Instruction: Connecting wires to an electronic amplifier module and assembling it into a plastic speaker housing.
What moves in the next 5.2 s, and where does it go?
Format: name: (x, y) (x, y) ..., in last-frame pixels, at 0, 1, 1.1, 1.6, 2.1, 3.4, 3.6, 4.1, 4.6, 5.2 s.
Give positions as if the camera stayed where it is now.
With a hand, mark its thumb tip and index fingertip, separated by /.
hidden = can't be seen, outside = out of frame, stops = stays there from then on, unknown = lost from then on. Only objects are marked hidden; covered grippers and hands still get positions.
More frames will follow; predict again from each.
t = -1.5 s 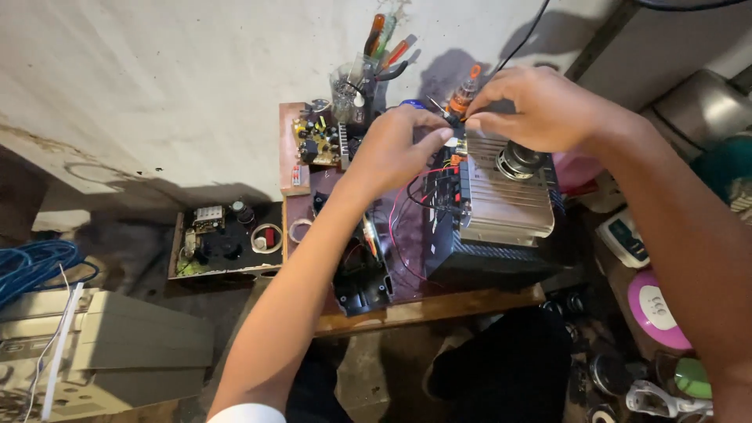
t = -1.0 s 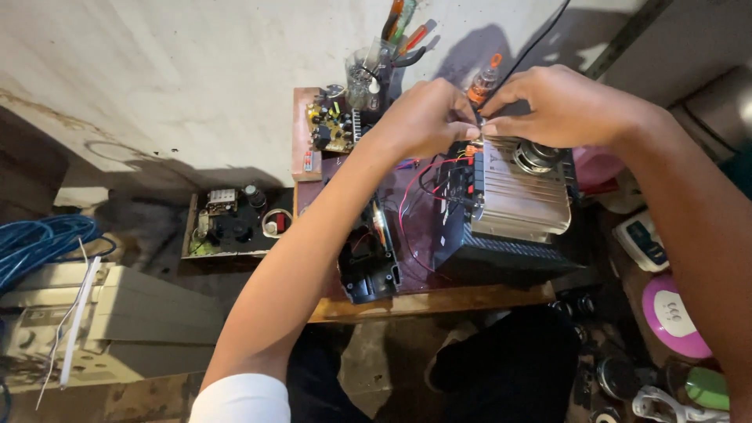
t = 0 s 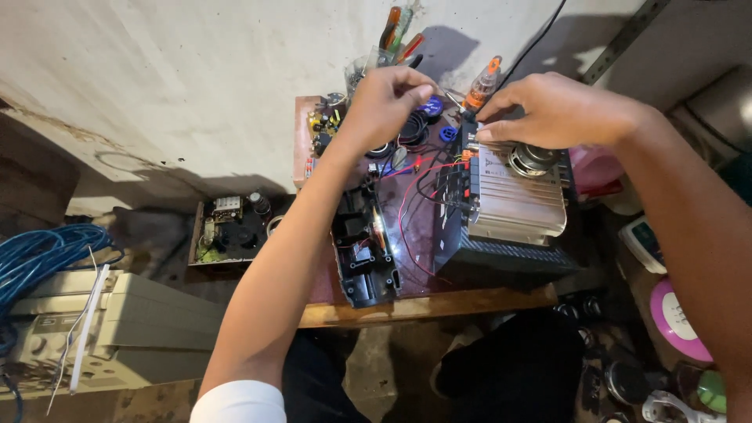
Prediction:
black speaker box with silver amplifier and small driver: (509, 211) (509, 211) (509, 211) (509, 211) (509, 211) (555, 219) (567, 217) (655, 218) (726, 207) (626, 246)
audio cable with red and white plugs: (399, 155) (402, 154) (404, 155) (417, 178) stops
left hand: (430, 90)/(434, 92) (427, 122)/(438, 111) (428, 125)/(438, 116) (437, 115)/(445, 104) (464, 271)/(448, 232) (537, 318)/(506, 248) (546, 325)/(523, 251) (551, 357)/(558, 297) (502, 344)/(508, 307) (488, 343)/(497, 315)
right hand: (480, 135)/(480, 123) (504, 106)/(523, 121) (512, 101)/(528, 116) (595, 146)/(578, 126) (611, 211)/(541, 212) (618, 208)/(581, 209) (641, 216)/(603, 212) outside/(698, 204) outside (662, 268)/(644, 251)

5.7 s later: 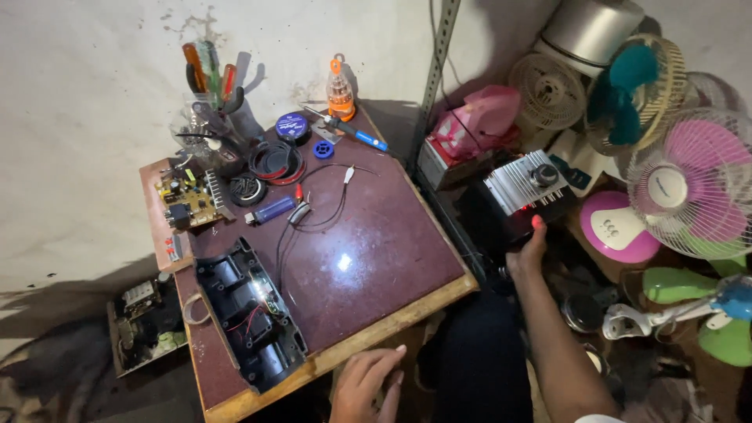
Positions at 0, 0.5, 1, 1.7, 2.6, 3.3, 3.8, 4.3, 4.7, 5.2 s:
black speaker box with silver amplifier and small driver: (517, 202) (498, 193) stops
left hand: (398, 369)/(403, 349) (390, 360)/(404, 347) (385, 369)/(392, 354) (377, 408)/(382, 390) (142, 412)/(194, 390) (186, 392)/(216, 375) (184, 385)/(216, 366) (185, 374)/(210, 361) (181, 372)/(205, 361) (174, 378)/(205, 365)
right hand: (536, 216)/(529, 209) (516, 204)/(516, 200) (517, 208)/(507, 202) (518, 213)/(503, 209) (373, 295)/(369, 276) (596, 275)/(596, 269) (563, 278)/(577, 278) (535, 251)/(554, 243) (511, 239)/(549, 256) (506, 243)/(563, 258)

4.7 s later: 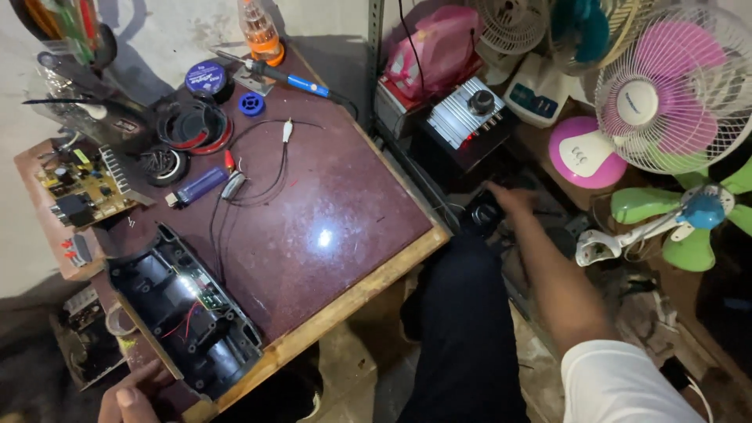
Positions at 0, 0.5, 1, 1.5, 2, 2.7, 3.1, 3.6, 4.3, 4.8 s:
black housing half with two speaker drivers: (482, 213) (482, 212) (542, 186) (578, 177) (527, 169) (325, 231) (317, 225) stops
left hand: (126, 385)/(159, 365) (109, 399)/(151, 374) outside/(137, 390) outside/(132, 396) outside/(122, 406) outside/(125, 406) outside/(123, 404) outside/(126, 404) (96, 410)/(156, 408) (93, 394)/(157, 349)
right hand: (484, 180)/(523, 192) (479, 185)/(538, 192) (509, 177)/(577, 166) (550, 151)/(565, 147) (474, 162)/(489, 126) (270, 265)/(315, 171) (253, 254)/(303, 164) (256, 257)/(299, 152) outside/(206, 300) (182, 422)/(221, 296)

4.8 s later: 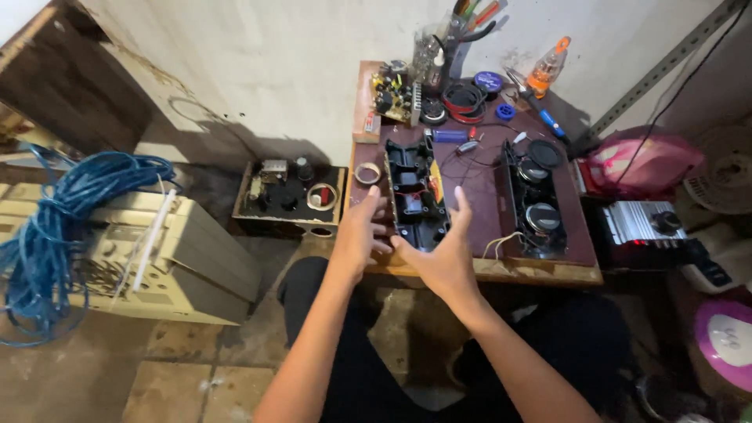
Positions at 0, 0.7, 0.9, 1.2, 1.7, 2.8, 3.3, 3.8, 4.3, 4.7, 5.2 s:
black housing half with circuit boards and battery: (416, 194) (443, 168) (449, 174) (445, 172) (410, 173) (355, 167) (361, 169) (400, 169) (405, 174) (403, 173) (414, 175)
left hand: (377, 187)/(384, 201) (402, 156)/(442, 153) (405, 173)/(434, 168) (404, 165)/(428, 157) (380, 173)/(402, 167) (328, 161)/(373, 154) (332, 168)/(381, 156) (380, 178)/(394, 179) (395, 181)/(396, 158) (392, 182)/(390, 161) (403, 188)/(401, 157)
right hand: (398, 241)/(464, 191) (443, 245)/(497, 177) (457, 249)/(496, 180) (432, 248)/(500, 177) (394, 242)/(480, 174) (406, 251)/(468, 174) (561, 217)/(597, 189) (554, 216)/(585, 190) (534, 223)/(564, 194) (468, 247)/(492, 205) (417, 239)/(463, 188)

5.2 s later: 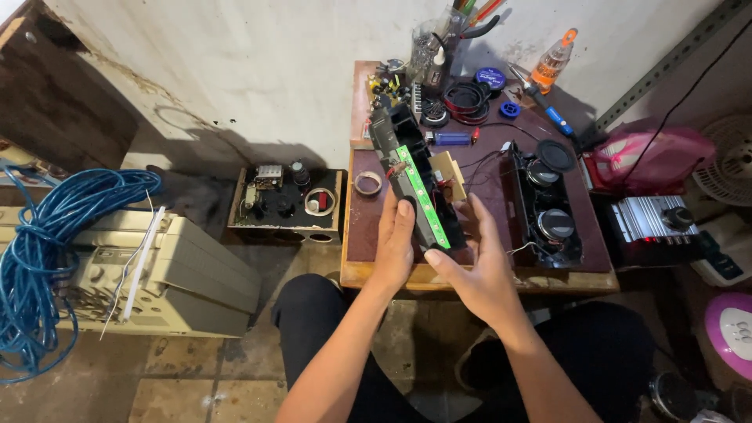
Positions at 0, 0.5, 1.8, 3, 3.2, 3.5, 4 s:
black housing half with circuit boards and battery: (418, 183) (442, 181) (461, 174) (450, 180) (450, 179) (461, 174) (448, 181)
left hand: (409, 202)/(405, 167) (431, 202)/(420, 167) (421, 194)/(414, 185) (413, 189)/(408, 186) (413, 186)/(404, 178) (402, 193)/(358, 149) (426, 205)/(357, 137)
right hand: (427, 257)/(472, 197) (461, 227)/(456, 192) (525, 198)/(478, 208) (519, 205)/(470, 214) (519, 201)/(470, 213) (526, 191)/(474, 203) (520, 194)/(471, 206)

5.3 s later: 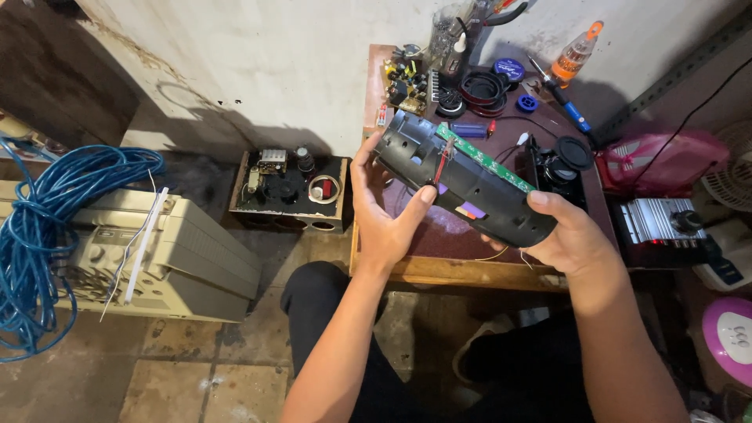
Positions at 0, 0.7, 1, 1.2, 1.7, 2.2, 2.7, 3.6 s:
black housing half with circuit boards and battery: (463, 179) (471, 174) (455, 190) (453, 190) (456, 187) (452, 194) (459, 195) (487, 200)
left hand: (442, 193)/(380, 136) (412, 183)/(382, 130) (418, 187)/(367, 132) (417, 188)/(366, 133) (422, 196)/(379, 129) (424, 201)/(364, 125) (443, 220)/(379, 122) (452, 232)/(399, 131)
right hand: (531, 197)/(483, 200) (542, 180)/(495, 174) (516, 203)/(488, 166) (514, 207)/(490, 165) (513, 222)/(505, 156) (495, 255)/(509, 170) (500, 267)/(528, 176) (520, 273)/(573, 170)

